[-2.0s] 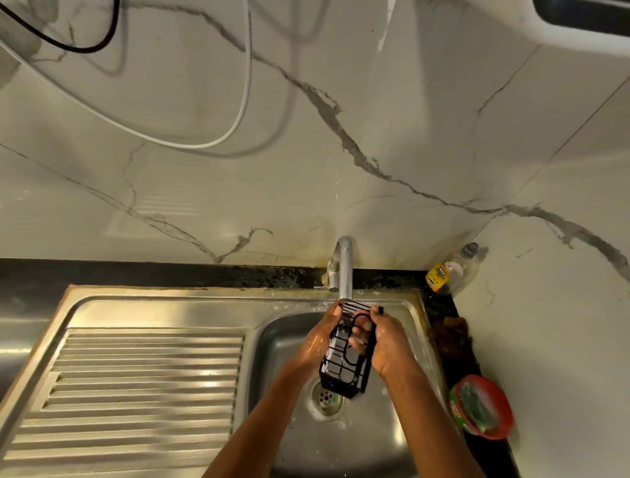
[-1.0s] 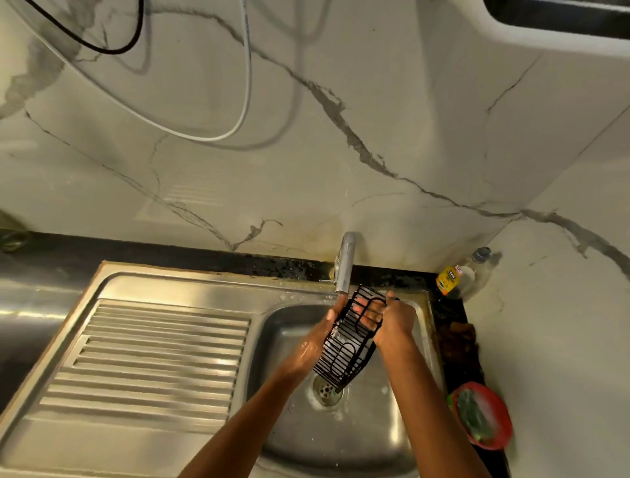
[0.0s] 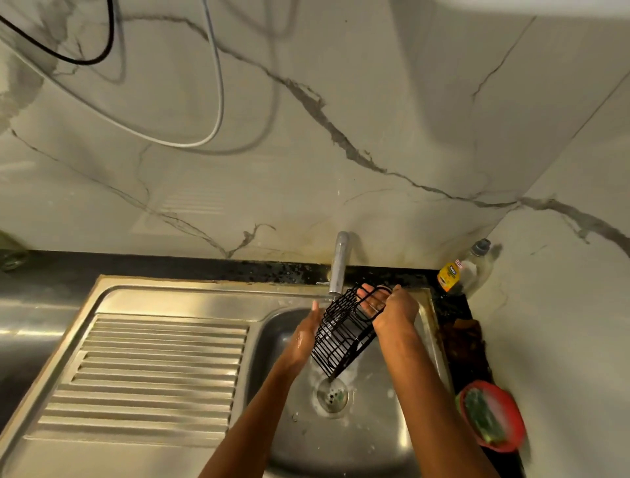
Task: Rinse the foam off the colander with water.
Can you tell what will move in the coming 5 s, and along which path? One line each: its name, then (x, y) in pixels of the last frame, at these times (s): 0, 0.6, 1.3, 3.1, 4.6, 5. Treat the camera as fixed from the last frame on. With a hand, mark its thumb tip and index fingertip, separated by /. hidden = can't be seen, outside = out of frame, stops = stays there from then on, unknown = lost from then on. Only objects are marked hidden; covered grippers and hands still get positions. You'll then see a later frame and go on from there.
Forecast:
black wire basket colander: (348, 330) (366, 321) (354, 327) hidden (417, 350) (381, 350)
left hand: (316, 308)/(337, 306) (358, 311)/(362, 301) (332, 315)/(342, 313) (325, 316)/(330, 329) (356, 281)/(360, 299) (333, 312)/(334, 325)
right hand: (399, 290)/(382, 288) (422, 277)/(398, 278) (413, 286)/(388, 282) unknown

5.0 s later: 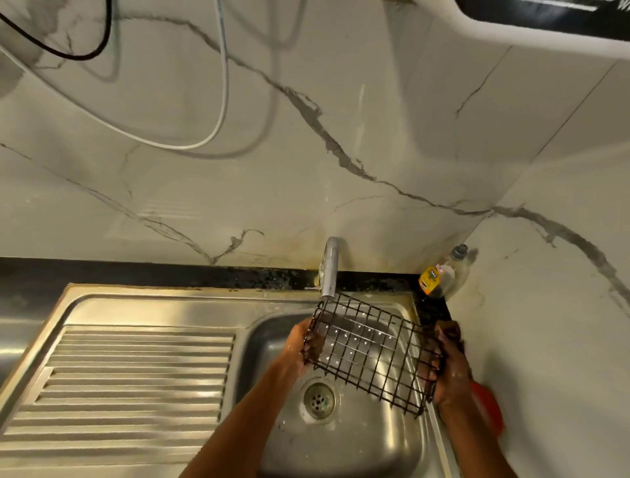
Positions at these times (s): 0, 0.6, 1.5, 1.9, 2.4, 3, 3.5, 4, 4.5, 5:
black wire basket colander: (372, 352) (269, 334) (287, 338) (301, 348) (303, 344) (315, 331) (306, 333) (303, 336) (305, 344) (335, 336)
left hand: (325, 316)/(326, 329) (233, 335)/(235, 349) (276, 322)/(279, 334) (306, 325)/(308, 337) (290, 326)/(293, 332) (313, 308)/(315, 322) (300, 306)/(302, 313) (302, 308)/(303, 316) (282, 329)/(284, 345) (277, 316)/(277, 348)
right hand: (434, 330)/(435, 340) (322, 301)/(317, 303) (296, 339)/(289, 314) (330, 340)/(321, 324) (343, 330)/(330, 317) (347, 325)/(333, 311) (353, 310)/(324, 312) (354, 316)/(325, 321) (353, 336)/(341, 321) (392, 305)/(374, 315)

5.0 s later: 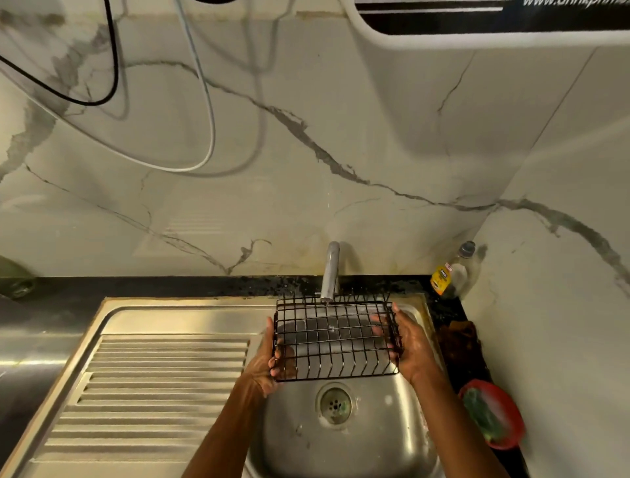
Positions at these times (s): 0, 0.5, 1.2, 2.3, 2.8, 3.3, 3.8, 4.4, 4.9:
black wire basket colander: (337, 338) (373, 335) (381, 336) (383, 341) (368, 340) (372, 341) (372, 345) (387, 343) (389, 358)
left hand: (279, 319)/(281, 351) (325, 309)/(332, 321) (335, 309)/(341, 310) (344, 307)/(351, 322) (339, 318)/(345, 318) (332, 325)/(344, 317) (347, 312)/(340, 311) (330, 317)/(342, 319) (332, 308)/(348, 329)
right hand: (393, 306)/(377, 316) (427, 314)/(424, 324) (435, 309)/(434, 317) unknown

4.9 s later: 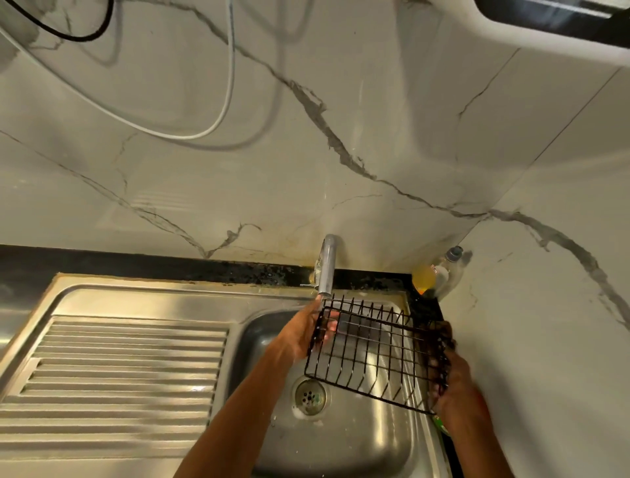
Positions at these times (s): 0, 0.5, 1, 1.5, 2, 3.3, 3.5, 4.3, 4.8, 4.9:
black wire basket colander: (377, 355) (335, 341) (357, 337) (344, 341) (340, 341) (248, 348) (251, 346) (306, 343) (301, 344) (301, 346)
left hand: (323, 302)/(336, 323) (287, 305)/(296, 326) (315, 290)/(321, 314) (306, 301)/(311, 324) (296, 305)/(308, 328) (204, 316)/(206, 343) (213, 311)/(212, 339) (277, 302)/(273, 326) (271, 305)/(265, 328) (269, 306)/(263, 327)
right hand: (438, 341)/(430, 352) (389, 337)/(392, 353) (420, 333)/(412, 342) (401, 339)/(397, 353) (396, 335)/(391, 349) (326, 291)/(322, 291) (325, 282)/(318, 279) (310, 356)/(301, 331) (318, 340)/(311, 318) (325, 332)/(316, 313)

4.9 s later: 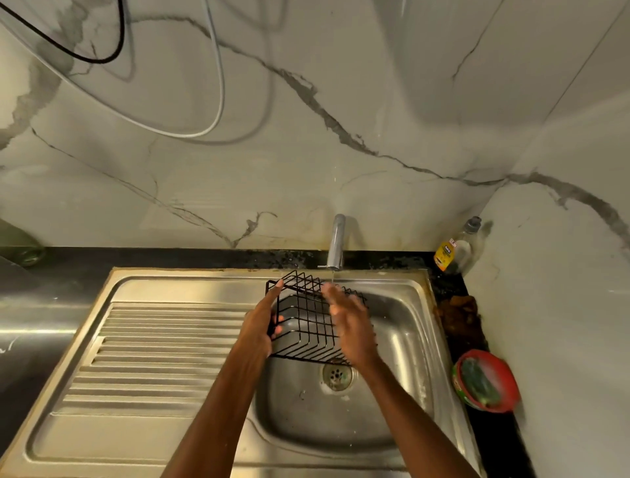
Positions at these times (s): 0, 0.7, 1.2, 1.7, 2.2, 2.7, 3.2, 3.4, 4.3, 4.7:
black wire basket colander: (315, 318) (303, 314) (266, 313) (277, 325) (310, 321) (295, 313) (316, 315) (346, 317) (344, 316) (313, 324)
left hand: (282, 282)/(280, 303) (244, 289)/(241, 322) (203, 292)/(206, 320) (228, 296)/(227, 325) (268, 289)/(270, 314) (250, 283)/(250, 309) (264, 292)/(265, 322) (294, 284)/(307, 304) (304, 270)/(311, 296) (278, 280)/(279, 310)
right hand: (337, 305)/(328, 288) (360, 286)/(344, 291) (320, 273)/(321, 281) (327, 279)/(324, 286) (333, 298)/(340, 296) (322, 279)/(320, 288) (363, 278)/(362, 273) (405, 281)/(393, 288) (365, 294)/(386, 298) (340, 307)/(347, 318)

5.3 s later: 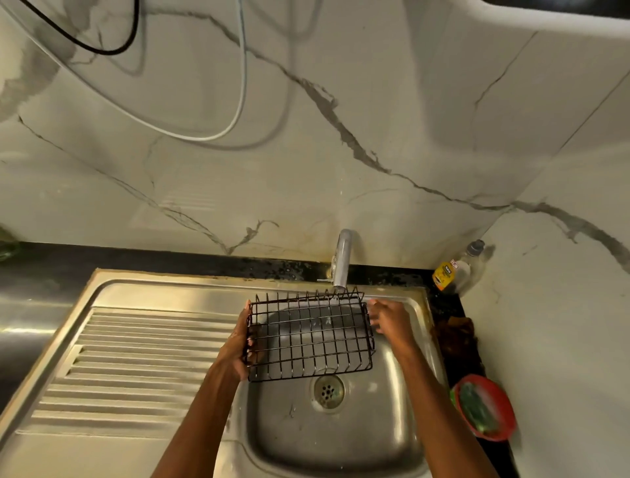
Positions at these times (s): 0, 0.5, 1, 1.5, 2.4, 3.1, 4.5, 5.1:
black wire basket colander: (309, 335) (274, 332) (273, 334) (389, 334) (322, 336) (355, 343) (317, 337) (325, 342)
left hand: (252, 306)/(251, 336) (210, 308)/(212, 336) (211, 306)/(214, 336) (336, 285)/(345, 302) (278, 295)/(286, 321) (328, 300)/(326, 312) (303, 284)/(298, 315) (320, 285)/(320, 316)
right hand: (370, 304)/(364, 306) (322, 289)/(321, 295) (330, 296)/(322, 305) (452, 303)/(436, 308) (379, 305)/(370, 303) (409, 313)/(403, 310) (332, 286)/(334, 294) (328, 291)/(329, 296)

